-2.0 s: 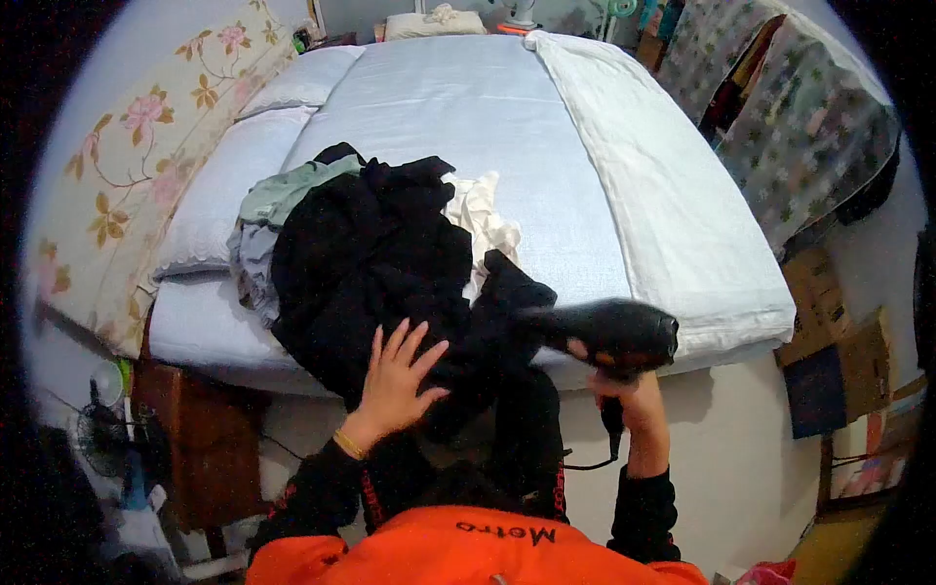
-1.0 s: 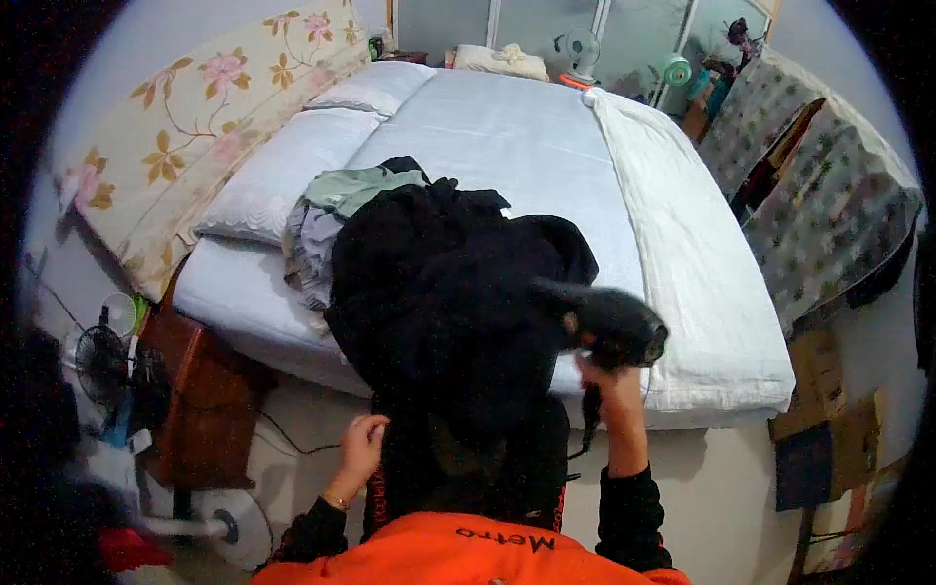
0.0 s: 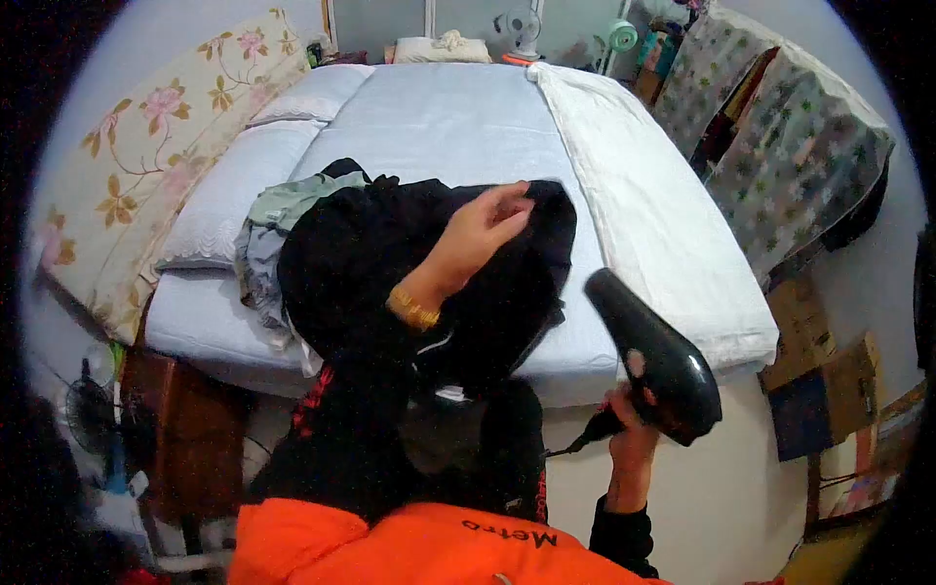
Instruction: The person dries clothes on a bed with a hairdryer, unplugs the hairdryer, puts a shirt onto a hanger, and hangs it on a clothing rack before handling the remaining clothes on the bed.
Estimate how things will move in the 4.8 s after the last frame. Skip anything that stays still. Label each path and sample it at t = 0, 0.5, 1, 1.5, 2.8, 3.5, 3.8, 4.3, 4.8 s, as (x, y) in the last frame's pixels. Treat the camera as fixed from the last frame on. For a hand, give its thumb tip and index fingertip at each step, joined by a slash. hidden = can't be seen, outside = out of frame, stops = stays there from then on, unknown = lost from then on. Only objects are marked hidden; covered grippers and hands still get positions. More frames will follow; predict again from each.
black hairdryer: (661, 366) (550, 302) (626, 357) (638, 341) (669, 289) (411, 286) (639, 233) (372, 136) (122, 212)
black garment with white stripe: (505, 278) (493, 293) (493, 293) (493, 293) (493, 293) (493, 293) (493, 293) (493, 293) hidden
left hand: (521, 209)/(529, 191) (320, 435)/(324, 432) (356, 435)/(362, 431) (364, 444)/(369, 440) (247, 377)/(245, 387) (323, 413)/(312, 370) (263, 402)/(261, 394) (220, 314)/(221, 311) (119, 257)/(115, 237)
right hand: (612, 394)/(625, 384) (526, 331)/(534, 322) (599, 394)/(603, 389) (597, 368)/(602, 365) (623, 335)/(622, 318) (412, 330)/(389, 319) (576, 268)/(578, 247) (359, 191)/(368, 176) (112, 257)/(126, 231)

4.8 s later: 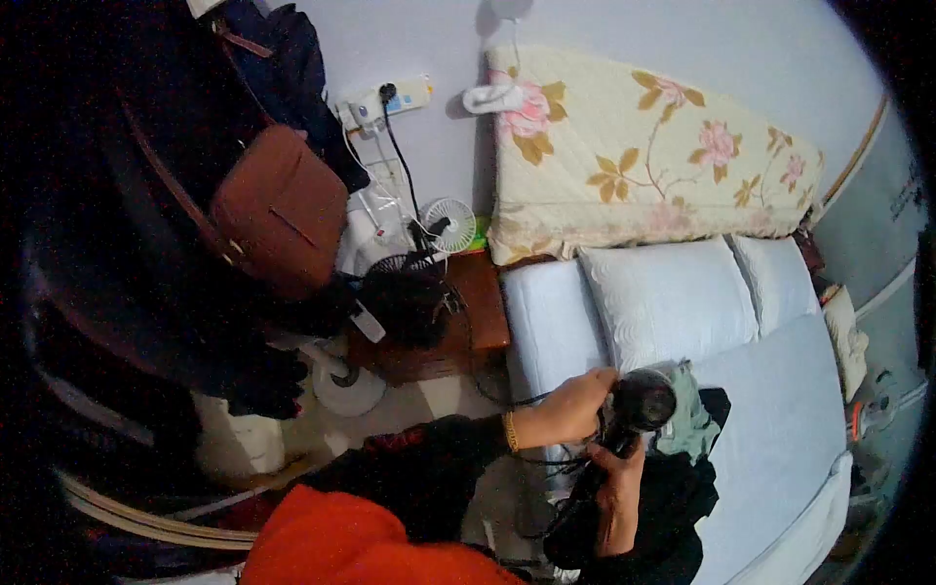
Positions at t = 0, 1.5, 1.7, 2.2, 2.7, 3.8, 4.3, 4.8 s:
black hairdryer: (639, 405) (604, 323) (607, 325) (603, 336) (594, 351) (617, 355) (614, 328) (682, 249)
left hand: (596, 412)/(612, 380) (432, 110)/(423, 103) (421, 116)/(412, 113) (398, 99)/(393, 92) (393, 98)/(389, 84) (414, 180)/(413, 165) (589, 383)/(585, 380) (528, 318)/(538, 293)
right hand: (595, 443)/(622, 413) (583, 361)/(596, 343) (590, 361)/(598, 348) (586, 370)/(597, 355) (572, 385)/(584, 375) (606, 398)/(613, 377) (603, 377)/(607, 361) (657, 305)/(662, 284)

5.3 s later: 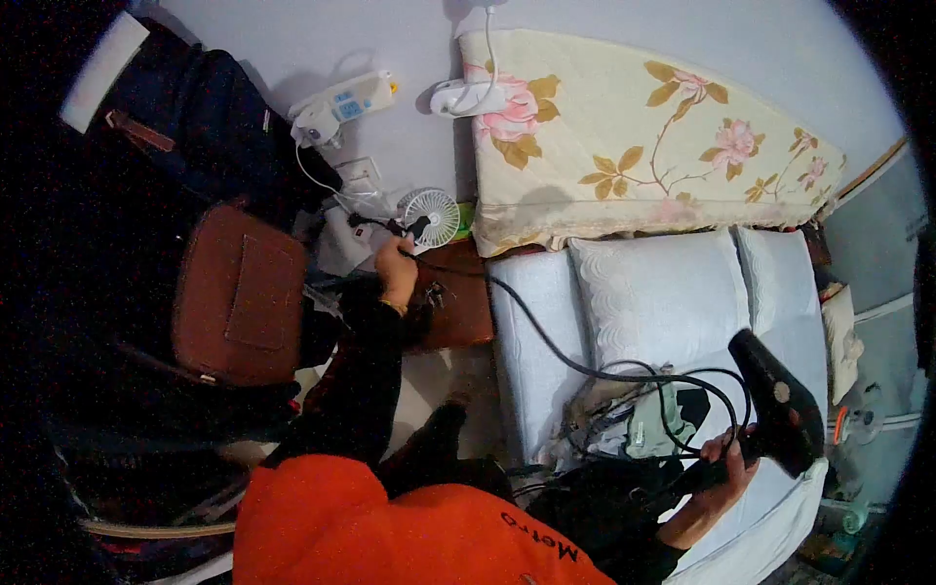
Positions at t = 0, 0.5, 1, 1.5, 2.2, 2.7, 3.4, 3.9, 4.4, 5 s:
black hairdryer: (780, 412) (721, 470) (730, 452) (681, 410) (600, 386) (564, 398) (602, 509) (674, 507) (611, 449) (493, 447)
left hand: (411, 240)/(408, 245) (399, 194)/(391, 193) (547, 383)/(545, 369) (600, 459)/(623, 443) (473, 431)/(486, 434) (491, 494)/(498, 475) (533, 465)/(554, 433) (511, 454)/(515, 439) (424, 501)/(429, 491) (379, 379)/(387, 358)
right hand: (733, 442)/(744, 426) (701, 473)/(701, 470) (701, 469)/(702, 461) (641, 459)/(653, 435) (569, 437)/(591, 403) (549, 446)/(539, 421) (560, 576)/(566, 528) (613, 564)/(636, 514) (567, 516)/(569, 455) (498, 522)/(469, 479)

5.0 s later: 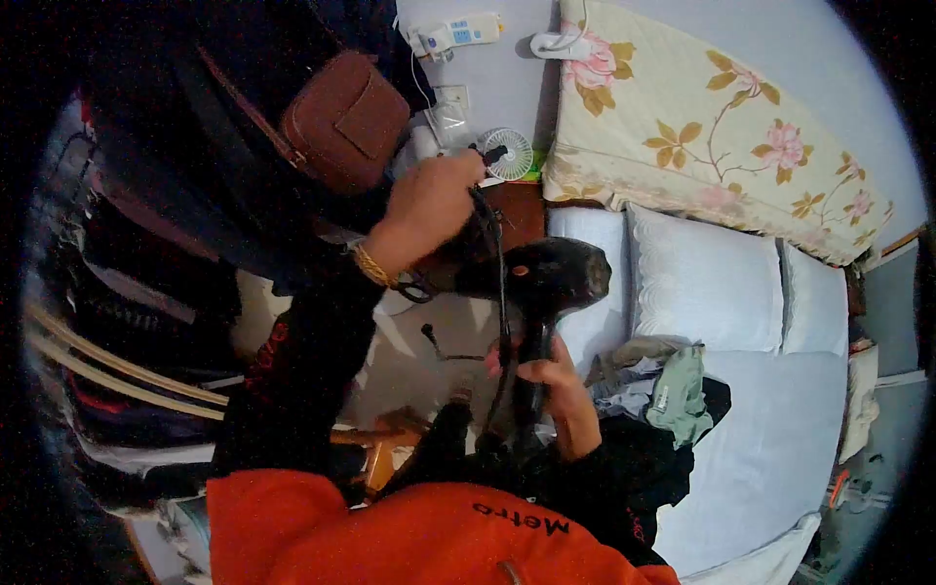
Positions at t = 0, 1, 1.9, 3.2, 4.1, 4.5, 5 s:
black hairdryer: (544, 281) (430, 402) (424, 400) (329, 349) (280, 284) stops
left hand: (457, 190)/(471, 172) (352, 255)/(356, 254) (396, 347)/(408, 324) (330, 351)/(336, 350) (289, 320)/(272, 329) (361, 356)/(350, 343) (437, 446)/(443, 433)
right hand: (530, 370)/(510, 323) (489, 426)/(458, 390) (476, 387)/(456, 362) (499, 418)/(499, 398) (496, 393)/(499, 381) (503, 437)/(508, 427) (445, 515)/(460, 497)

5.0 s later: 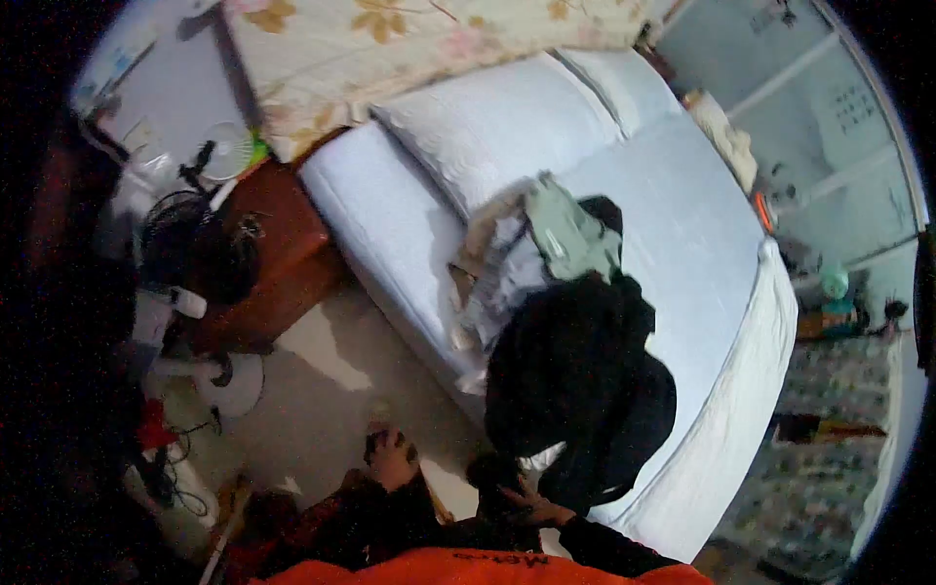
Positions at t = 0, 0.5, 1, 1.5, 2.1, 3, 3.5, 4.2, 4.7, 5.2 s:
black garment with white stripe: (622, 431) (622, 431) (622, 431) (640, 421) (678, 408) (849, 424) (758, 439) (735, 482) (729, 476) (731, 475)
black garment: (553, 366) (553, 366) (553, 366) (553, 366) (553, 366) (553, 366) (628, 329) (798, 354) stops
black garment: hidden hidden hidden hidden (643, 288) (643, 288) (643, 288) (618, 325) (698, 363) (709, 362)
white shirt: (541, 458) (541, 458) (541, 458) (541, 458) (541, 458) (541, 458) (541, 458) (541, 458) (541, 458) (582, 362)
left hand: (422, 459)/(413, 442) (474, 393)/(468, 378) (445, 439)/(448, 416) (460, 448)/(468, 437) (502, 430)/(499, 426) (811, 439)/(832, 385) (595, 402)/(550, 381) (688, 366)/(680, 340) (720, 389)/(717, 368) (645, 355)/(632, 340)
right hand: (511, 513)/(500, 483) (513, 476)/(517, 448) (611, 491)/(629, 484) (636, 465)/(640, 467) (742, 429)/(741, 429) (844, 461)/(843, 459) (794, 465)/(792, 457) (773, 520)/(772, 515) (769, 495)/(768, 486) (768, 489)/(766, 482)

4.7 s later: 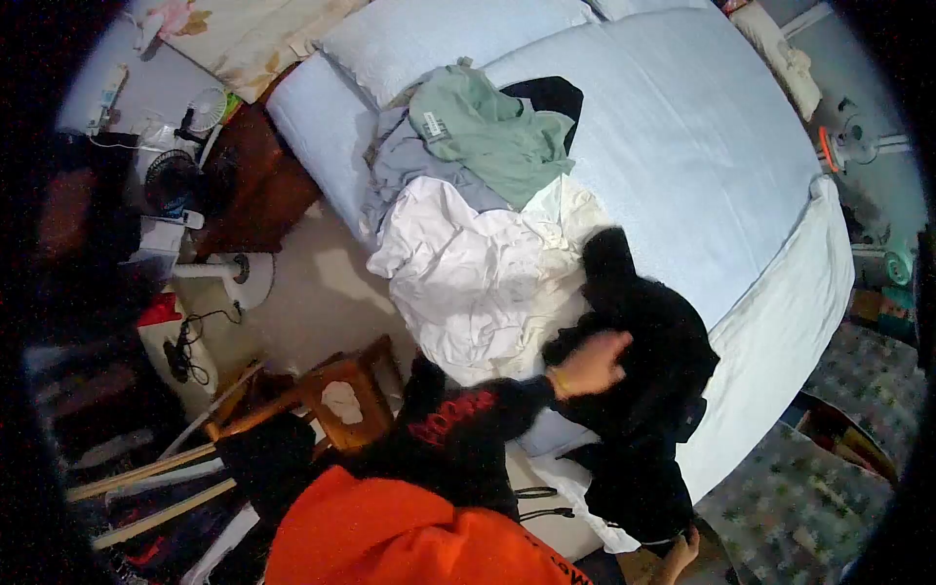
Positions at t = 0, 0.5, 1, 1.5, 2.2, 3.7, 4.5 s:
black garment with white stripe: (641, 483) (631, 484) (622, 488) (636, 488) (642, 559) hidden hidden
white shirt: (456, 278) (469, 290) (600, 361) (600, 361) (600, 361) (600, 361) hidden
cream shirt: hidden hidden (472, 280) (524, 328) hidden outside outside
left hand: (618, 370)/(626, 338) (506, 297)/(503, 274) (542, 286)/(528, 265) (562, 252)/(561, 253) unknown
right hand: (678, 536)/(689, 522) (668, 532)/(679, 518) (650, 532)/(663, 517) (661, 542)/(674, 528) (675, 502)/(747, 459) outside/(271, 574) outside

